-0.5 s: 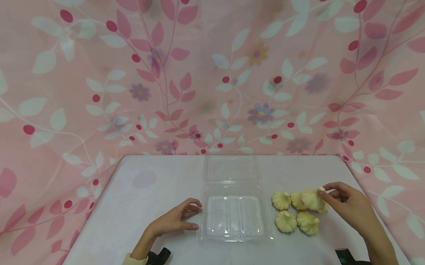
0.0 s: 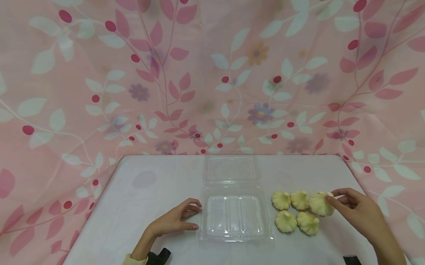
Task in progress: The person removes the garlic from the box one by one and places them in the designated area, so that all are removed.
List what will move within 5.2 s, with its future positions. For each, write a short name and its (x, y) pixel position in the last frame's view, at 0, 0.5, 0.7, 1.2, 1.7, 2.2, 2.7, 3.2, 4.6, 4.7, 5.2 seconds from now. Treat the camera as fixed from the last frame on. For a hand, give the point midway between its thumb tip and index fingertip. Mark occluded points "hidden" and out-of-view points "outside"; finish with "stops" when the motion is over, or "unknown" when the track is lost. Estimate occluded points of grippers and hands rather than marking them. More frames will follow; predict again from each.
pale yellow garlic bulb: (321, 205) (329, 213) (329, 216) (330, 220) (330, 222) stops
right hand: (329, 198) (334, 205) (335, 207) (336, 211) (334, 212) (334, 214) (337, 215) (340, 214) (333, 217) (334, 216) (336, 214)

